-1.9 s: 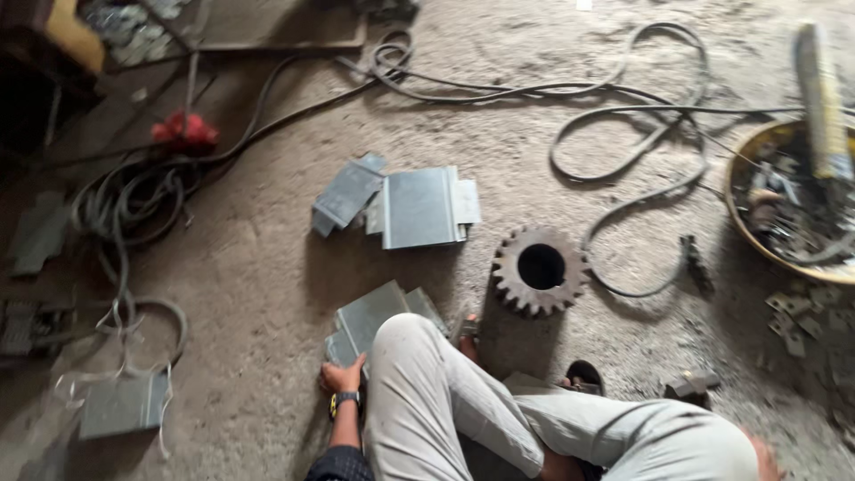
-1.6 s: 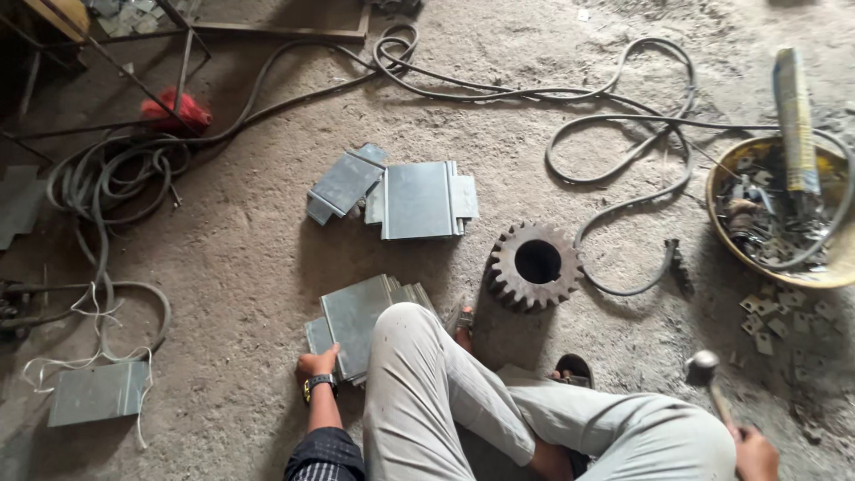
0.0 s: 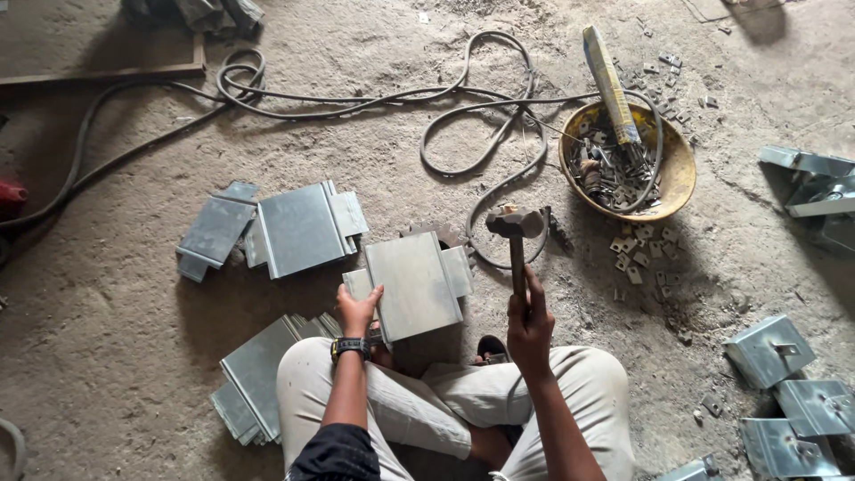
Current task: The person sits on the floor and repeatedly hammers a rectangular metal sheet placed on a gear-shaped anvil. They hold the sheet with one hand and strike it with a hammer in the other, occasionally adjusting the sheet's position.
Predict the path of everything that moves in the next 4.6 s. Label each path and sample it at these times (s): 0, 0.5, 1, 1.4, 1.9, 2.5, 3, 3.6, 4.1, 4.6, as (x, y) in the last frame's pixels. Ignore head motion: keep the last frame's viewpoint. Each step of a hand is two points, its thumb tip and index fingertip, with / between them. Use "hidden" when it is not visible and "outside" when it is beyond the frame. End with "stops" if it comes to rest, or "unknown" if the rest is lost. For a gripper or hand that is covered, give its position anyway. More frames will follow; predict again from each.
rectangular metal sheet with side tabs: (412, 286) (415, 291) (416, 288) (416, 281) (415, 273) (413, 261) (413, 264) (416, 271) (427, 283) (436, 296)
hammer with wooden handle: (516, 244) (499, 246) (496, 250) (495, 262) (489, 258) (509, 254) (509, 263) (483, 261) (511, 261) (505, 252)
left hand: (384, 289)/(360, 291) (385, 292)/(362, 293) (386, 288)/(365, 292) (385, 278)/(360, 283) (384, 270)/(360, 276) (381, 262)/(355, 269) (383, 262)/(357, 269) (387, 267)/(361, 272) (399, 280)/(372, 277) (406, 296)/(380, 295)
right hand: (514, 299)/(527, 271) (504, 300)/(512, 274) (501, 298)/(505, 273) (501, 307)/(503, 284) (499, 304)/(499, 281) (512, 305)/(513, 287) (513, 314)/(513, 297) (497, 305)/(496, 288) (510, 306)/(512, 294) (512, 301)/(509, 302)

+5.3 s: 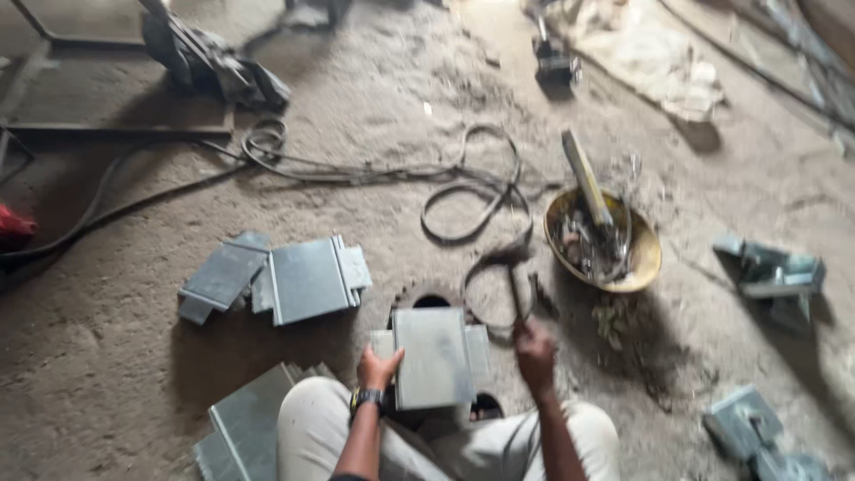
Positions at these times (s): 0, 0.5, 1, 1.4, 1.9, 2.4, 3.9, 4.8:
rectangular metal sheet with side tabs: (430, 357) (430, 358) (427, 356) (428, 349) (428, 343) (427, 343) (419, 318) (423, 310)
hammer with wooden handle: (514, 274) (502, 314) (637, 361) (555, 282) (484, 317) (553, 329) (466, 317) (531, 285)
left hand: (405, 350)/(376, 346) (402, 351)/(372, 349) (399, 348)/(369, 348) (400, 342)/(369, 339) (400, 338)/(370, 339) (397, 335)/(368, 338) (396, 310)/(363, 310) (395, 300)/(361, 299)
right hand: (521, 331)/(509, 335) (500, 346)/(496, 340) (546, 351)/(539, 342) (538, 341)/(529, 354) (495, 351)/(489, 368) (507, 359)/(503, 357) (487, 354)/(483, 367) (520, 353)/(509, 363)

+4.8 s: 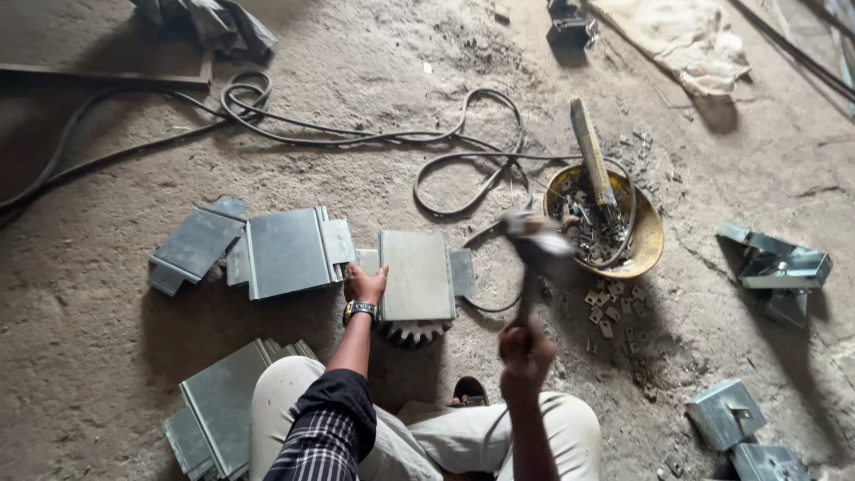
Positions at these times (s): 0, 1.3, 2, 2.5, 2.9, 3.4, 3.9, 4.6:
rectangular metal sheet with side tabs: (415, 275) (411, 254) (415, 260) stops
hammer with wooden handle: (534, 262) (547, 278) (577, 287) (522, 275) (474, 289) (465, 298) (467, 296) (513, 281)
right hand: (516, 333)/(503, 340) (515, 340)/(505, 345) (530, 350)/(518, 348) (511, 333)/(504, 344) (479, 344)/(473, 357) (483, 341)/(476, 342) (481, 342)/(479, 338) (501, 339)/(494, 356)

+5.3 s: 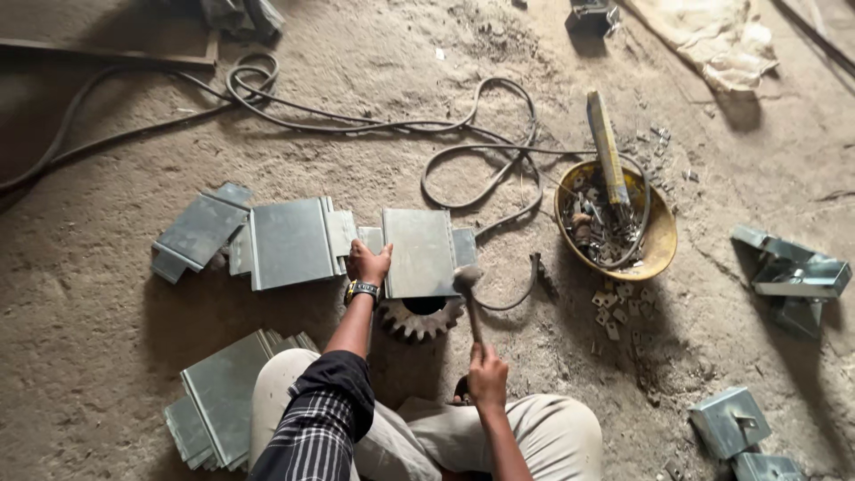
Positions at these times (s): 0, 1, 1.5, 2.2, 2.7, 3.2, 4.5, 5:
rectangular metal sheet with side tabs: (419, 253) (423, 261) (422, 261) (422, 264) (422, 270) stops
hammer with wooden handle: (469, 294) (490, 283) (484, 280) (485, 285) (525, 276) (506, 272) (498, 274) (498, 279)
right hand: (482, 341)/(476, 348) (496, 338)/(483, 350) (489, 335)/(481, 350) (487, 341)/(477, 348) (506, 331)/(495, 342) (497, 330)/(488, 344) stops

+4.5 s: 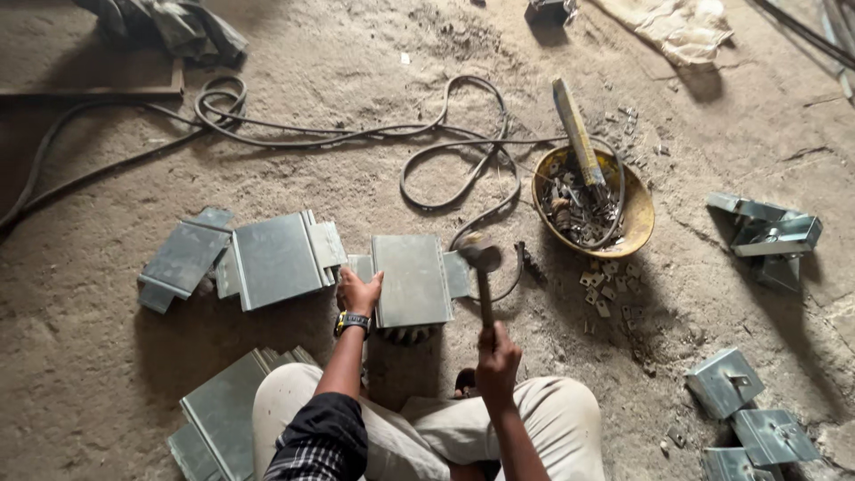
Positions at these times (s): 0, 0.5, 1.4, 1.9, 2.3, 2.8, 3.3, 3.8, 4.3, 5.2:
rectangular metal sheet with side tabs: (410, 281) (411, 283) (411, 288) (412, 291) (414, 298) (413, 302) (417, 305) (416, 311) stops
hammer with wooden handle: (482, 275) (483, 281) (477, 275) (499, 264) (462, 294) (466, 292) (464, 284) (463, 289) (460, 288) (454, 281)
left hand: (382, 275)/(352, 275) (382, 277)/(353, 278) (383, 281)/(353, 279) (382, 282)/(352, 281) (382, 287)/(352, 285) (383, 291)/(353, 292) (385, 298)/(356, 299) (384, 301)/(354, 301) (381, 302)/(351, 301) (381, 311)/(352, 312)
right hand: (488, 334)/(479, 346) (486, 337)/(479, 350) (482, 330)/(474, 340) (488, 321)/(483, 316) (463, 323)/(467, 294) (470, 323)/(473, 293) (472, 320)/(471, 292) (469, 319)/(467, 293) (465, 317)/(468, 291) (463, 321)/(458, 298)

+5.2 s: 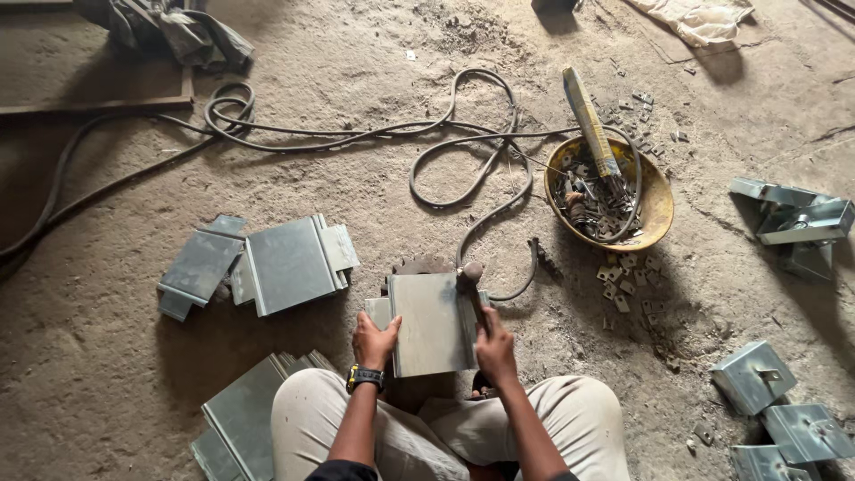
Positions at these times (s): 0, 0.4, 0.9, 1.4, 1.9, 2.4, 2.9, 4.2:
hammer with wooden handle: (473, 290) (485, 285) (486, 284) (485, 285) (472, 292) (500, 284) (485, 293) (472, 288)
right hand: (483, 330)/(477, 307) (491, 320)/(490, 301) (491, 321)/(491, 305) (490, 319)/(491, 305) (486, 329)/(479, 309) (499, 327)/(501, 312) (486, 329)/(487, 311) (482, 326)/(484, 309)

